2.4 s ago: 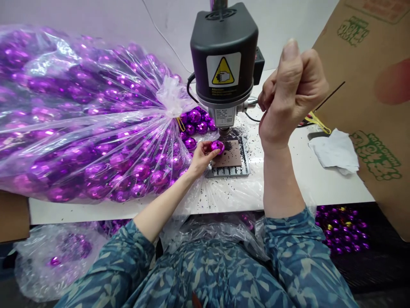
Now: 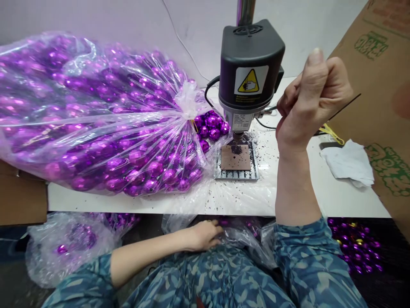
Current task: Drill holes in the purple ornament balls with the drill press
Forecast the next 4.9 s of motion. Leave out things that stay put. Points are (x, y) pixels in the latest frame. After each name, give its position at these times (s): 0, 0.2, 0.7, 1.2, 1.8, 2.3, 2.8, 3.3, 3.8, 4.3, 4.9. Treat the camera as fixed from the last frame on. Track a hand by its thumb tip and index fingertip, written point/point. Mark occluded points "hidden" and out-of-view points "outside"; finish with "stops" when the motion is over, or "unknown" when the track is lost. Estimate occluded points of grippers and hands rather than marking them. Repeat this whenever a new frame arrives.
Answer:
drill press feed lever: (272, 110) (273, 108) (274, 109) (278, 112) (279, 111) (278, 111) (275, 113) (273, 115) (273, 119) (272, 117) (274, 111)
purple ornament ball: (204, 146) (204, 146) (210, 140) (228, 153) (233, 154) (236, 153) (236, 153) (236, 154) (236, 154) (234, 227) hidden
left hand: (225, 237)/(230, 235) (211, 163)/(218, 161) (215, 150)/(216, 137) (231, 154)/(227, 147) (235, 160)/(232, 147) (241, 161)/(232, 147) (240, 162)/(232, 148) (241, 161)/(232, 148) (241, 161)/(233, 148) (228, 227)/(233, 225) (216, 173)/(224, 174)
right hand: (332, 48)/(306, 93) (324, 51)/(304, 96) (321, 56)/(301, 99) (323, 61)/(304, 103) (329, 66)/(304, 103) (344, 69)/(305, 104) (313, 94)/(298, 129) (297, 120)/(286, 143) (292, 126)/(284, 147) (314, 72)/(303, 91) (330, 57)/(302, 100)

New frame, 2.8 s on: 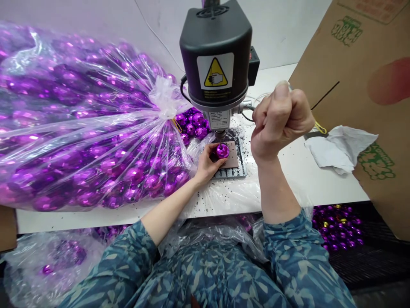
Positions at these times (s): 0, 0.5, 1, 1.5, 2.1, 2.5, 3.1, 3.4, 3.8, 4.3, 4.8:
purple ornament ball: (222, 151) (222, 151) (223, 152) (223, 229) hidden hidden hidden hidden hidden hidden hidden
purple ornament ball: hidden hidden hidden hidden hidden (200, 124) (214, 153) (218, 149) (222, 151) stops
left hand: (227, 159)/(218, 145) (228, 158)/(218, 145) (228, 158)/(219, 145) (218, 228)/(223, 227) (202, 174)/(211, 174) (204, 134)/(206, 124) (218, 154)/(211, 148) (222, 154)/(214, 144) (227, 157)/(219, 145) stops
right hand: (284, 83)/(276, 123) (272, 114)/(266, 138) (269, 121)/(265, 143) (281, 56)/(277, 81) (296, 36)/(277, 91) (303, 39)/(277, 93) (306, 44)/(279, 94) (312, 45)/(278, 95) (295, 60)/(278, 107) (277, 102)/(272, 132) (266, 123)/(266, 142)

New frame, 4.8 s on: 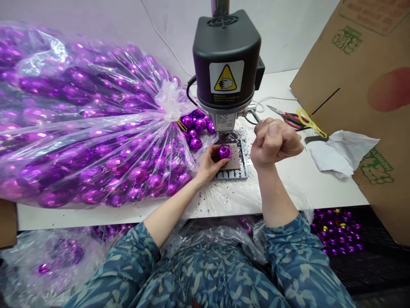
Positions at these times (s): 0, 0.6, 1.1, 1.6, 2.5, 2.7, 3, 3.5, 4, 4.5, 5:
drill press feed lever: (254, 115) (254, 112) (253, 109) (256, 108) (261, 110) (261, 110) (260, 108) (255, 111) (255, 114) (257, 108) (255, 108)
purple ornament ball: (225, 152) (223, 197) hidden hidden hidden hidden hidden hidden hidden hidden hidden
purple ornament ball: (195, 144) (195, 144) (195, 144) (196, 137) (221, 153) (223, 153) (225, 152) (225, 153) (224, 152) (223, 153) (219, 229)
left hand: (229, 159)/(221, 147) (226, 206)/(223, 193) (202, 189)/(215, 184) (196, 148)/(198, 135) (224, 160)/(218, 146) (226, 159)/(220, 146) (228, 159)/(221, 146) (228, 160)/(220, 147) (229, 160)/(221, 147) (228, 159)/(219, 148) (211, 239)/(224, 232)
right hand: (271, 127)/(269, 145) (309, 53)/(285, 92) (302, 48)/(280, 95) (307, 53)/(284, 99) (306, 60)/(283, 103) (318, 62)/(285, 103) (310, 62)/(282, 106) (285, 101)/(279, 133) (274, 124)/(269, 144) (307, 47)/(281, 97) (324, 24)/(286, 80)

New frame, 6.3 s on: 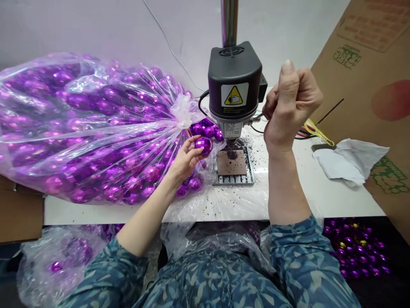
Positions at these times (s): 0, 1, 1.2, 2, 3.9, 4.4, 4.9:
drill press feed lever: (259, 116) (261, 117) (260, 117) (257, 122) (258, 125) hidden hidden
purple ornament ball: (203, 146) (228, 155) (230, 157) (231, 159) hidden hidden hidden
left hand: (203, 147)/(202, 137) (232, 161)/(224, 151) (234, 164)/(226, 153) (236, 164)/(228, 154) (224, 244)/(228, 244) unknown
right hand: (295, 61)/(285, 99) (299, 60)/(284, 102) (289, 62)/(285, 105) (287, 109)/(276, 139) (284, 70)/(274, 100) unknown

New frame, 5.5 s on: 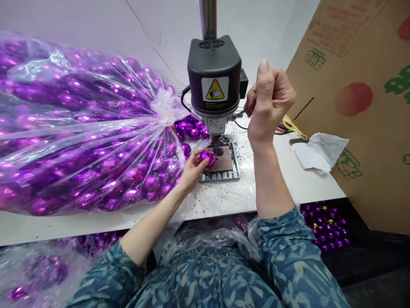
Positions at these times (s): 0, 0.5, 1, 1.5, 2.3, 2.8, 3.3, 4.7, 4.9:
purple ornament ball: (207, 158) (214, 155) (217, 155) (217, 155) (217, 155) (218, 155) (219, 229) hidden hidden
purple ornament ball: (186, 150) (186, 150) (186, 150) (186, 150) (186, 150) (186, 150) (186, 150) (208, 158) (208, 154)
left hand: (210, 158)/(205, 151) (217, 160)/(210, 149) (221, 161)/(214, 150) (222, 160)/(214, 150) (222, 160)/(214, 150) (222, 160)/(214, 150) (218, 239)/(226, 229) (206, 154)/(206, 153) (209, 152)/(204, 148)
right hand: (270, 62)/(264, 97) (275, 64)/(264, 100) (266, 66)/(262, 99) (265, 78)/(261, 115) (259, 119)/(259, 140) (256, 125)/(259, 144) (272, 74)/(262, 105) (270, 76)/(263, 108) (268, 77)/(260, 110)

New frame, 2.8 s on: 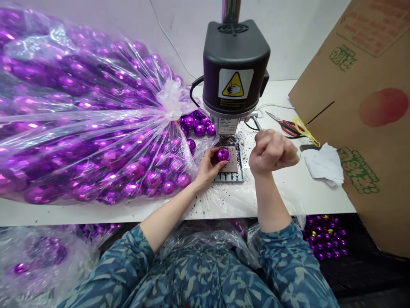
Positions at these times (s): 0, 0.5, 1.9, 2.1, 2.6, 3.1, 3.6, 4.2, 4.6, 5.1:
drill press feed lever: (256, 121) (256, 115) (260, 114) (261, 113) (261, 115) (259, 116) (257, 120) (258, 115) (258, 116) (259, 111)
purple ornament ball: (224, 155) (219, 232) hidden hidden hidden hidden hidden hidden hidden hidden
purple ornament ball: (190, 145) (190, 145) (214, 158) (214, 153) (222, 152) (224, 154) (224, 154) (222, 156) (217, 231) hidden
left hand: (228, 160)/(220, 149) (217, 241)/(227, 232) (211, 153)/(211, 151) (215, 151)/(210, 146) (224, 160)/(217, 147) (227, 161)/(219, 149) (227, 162)/(219, 149) (227, 161)/(217, 150) (214, 244)/(222, 240) (199, 140)/(206, 138)
right hand: (276, 130)/(274, 150) (315, 68)/(286, 106) (311, 71)/(287, 110) (306, 72)/(283, 111) (304, 76)/(284, 112) (305, 84)/(282, 123) (282, 126)/(274, 148) (305, 50)/(287, 103) (301, 47)/(291, 93) (309, 52)/(290, 98)

